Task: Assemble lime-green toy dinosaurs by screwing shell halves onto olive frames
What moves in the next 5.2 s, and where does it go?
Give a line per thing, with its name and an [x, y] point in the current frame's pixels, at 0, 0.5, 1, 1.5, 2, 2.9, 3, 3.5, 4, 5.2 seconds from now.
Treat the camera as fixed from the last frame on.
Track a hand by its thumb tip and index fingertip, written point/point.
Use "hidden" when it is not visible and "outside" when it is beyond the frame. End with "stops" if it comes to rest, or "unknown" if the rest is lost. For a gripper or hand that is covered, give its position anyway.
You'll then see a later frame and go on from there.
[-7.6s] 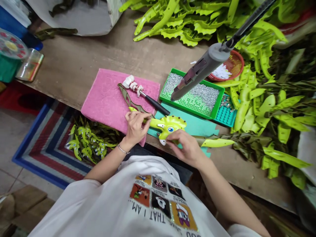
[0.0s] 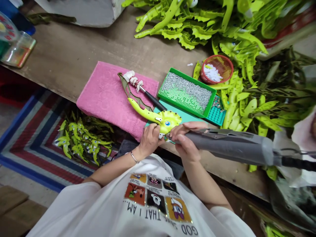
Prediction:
lime-green dinosaur toy on olive frame: [167, 122] [167, 119] [167, 117] [171, 121] [166, 119] [164, 119] [165, 118] [165, 118] [166, 119] [159, 116]
grey hanging electric screwdriver: [228, 145] [207, 142] [191, 139] [252, 98] [244, 96] [235, 139] [229, 139] [271, 102] [244, 94] [237, 125]
left hand: [163, 135]/[161, 127] [160, 134]/[161, 128] [162, 134]/[161, 128] [177, 143]/[180, 114] [171, 132]/[171, 107] [173, 131]/[171, 108] [172, 130]/[171, 108] [171, 132]/[171, 107] [170, 131]/[172, 107] [177, 129]/[182, 123]

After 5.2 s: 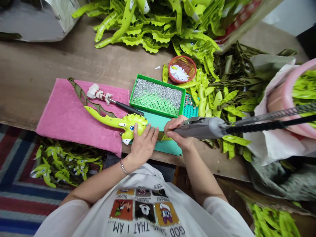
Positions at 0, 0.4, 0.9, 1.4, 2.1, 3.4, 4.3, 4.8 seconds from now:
grey hanging electric screwdriver: [200, 128] [217, 101] [208, 97] [235, 149] [216, 146] [212, 98] [242, 146] [223, 137]
left hand: [155, 137]/[159, 130] [161, 140]/[158, 128] stops
right hand: [167, 134]/[172, 129] [188, 98]/[192, 96] [181, 97]/[185, 95] [185, 141]/[193, 129] [177, 138]/[183, 132] [186, 96]/[191, 94] [201, 134]/[207, 130] [189, 138]/[192, 133]

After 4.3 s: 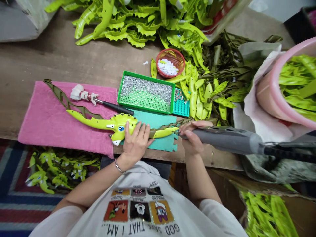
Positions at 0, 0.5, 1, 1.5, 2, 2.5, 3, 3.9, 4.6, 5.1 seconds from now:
lime-green dinosaur toy on olive frame: [123, 127] [124, 127] [122, 130] [96, 150] [72, 170] [80, 166] [80, 166] [77, 166] [65, 170] [50, 131]
grey hanging electric screwdriver: [226, 140] [208, 131] [169, 89] [158, 80] [71, 92] stops
cloth-wrapped hammer with black handle: [101, 103] [101, 103] [101, 103] [101, 103] [102, 108] [108, 96] [101, 144] [112, 127] [112, 109] [117, 115]
left hand: [154, 137]/[150, 126] [153, 137]/[150, 126] [110, 135]/[117, 115] [74, 148]/[90, 127] [69, 181]/[37, 173] [79, 180]/[69, 161] [76, 181]/[65, 163] [71, 184]/[59, 164] [70, 181]/[63, 160] [63, 146]/[76, 135]
right hand: [189, 130]/[195, 125] [177, 134]/[180, 129] [149, 105]/[152, 97] [141, 99]/[146, 92] [106, 130]/[92, 130] [101, 107]/[99, 99] [98, 159]/[85, 152] [113, 138]/[104, 124] [116, 118]/[111, 105] [155, 96]/[150, 93]

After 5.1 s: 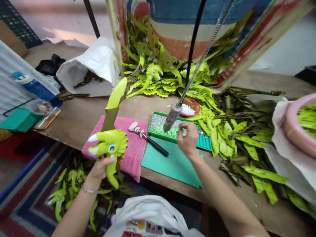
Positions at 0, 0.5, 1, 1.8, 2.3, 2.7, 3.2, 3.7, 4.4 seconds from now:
lime-green dinosaur toy on olive frame: [111, 144] [134, 133] [130, 140] [120, 155] [114, 154] [116, 172] [116, 177] [115, 177] [108, 181]
cloth-wrapped hammer with black handle: [147, 138] [147, 138] [147, 138] [147, 138] [147, 138] [147, 138] [132, 159] [122, 160] [156, 139]
small white plastic horn piece: hidden hidden [188, 109] [122, 165] [118, 169] hidden hidden hidden hidden
left hand: [116, 155]/[121, 150] [133, 141]/[143, 138] [138, 150]/[138, 151] [133, 165]/[129, 160] [123, 166]/[108, 150] [112, 187]/[106, 167] [111, 195]/[110, 171] [109, 194]/[110, 171] [99, 192]/[99, 181]
right hand: [180, 128]/[176, 126] [183, 111]/[182, 109] [188, 111]/[188, 110] [125, 166]/[122, 167] [119, 170]/[123, 166] [150, 144]/[148, 137] [135, 169]/[129, 158] [124, 173]/[115, 162] [148, 154]/[151, 153]

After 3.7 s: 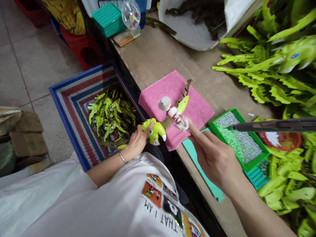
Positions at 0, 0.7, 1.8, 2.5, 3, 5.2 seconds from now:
lime-green dinosaur toy on olive frame: [154, 130] [147, 128] [115, 112] hidden hidden hidden
cloth-wrapped hammer with black handle: [187, 127] [258, 141] [200, 117] [201, 120] stops
left hand: [142, 138]/[152, 123] [136, 130]/[141, 123] [116, 89]/[110, 83] [173, 99]/[174, 94] [173, 98]/[174, 95] unknown
right hand: [190, 140]/[182, 124] [244, 150]/[239, 149] [205, 138]/[208, 129] [248, 203]/[246, 196] [244, 200]/[242, 195] unknown

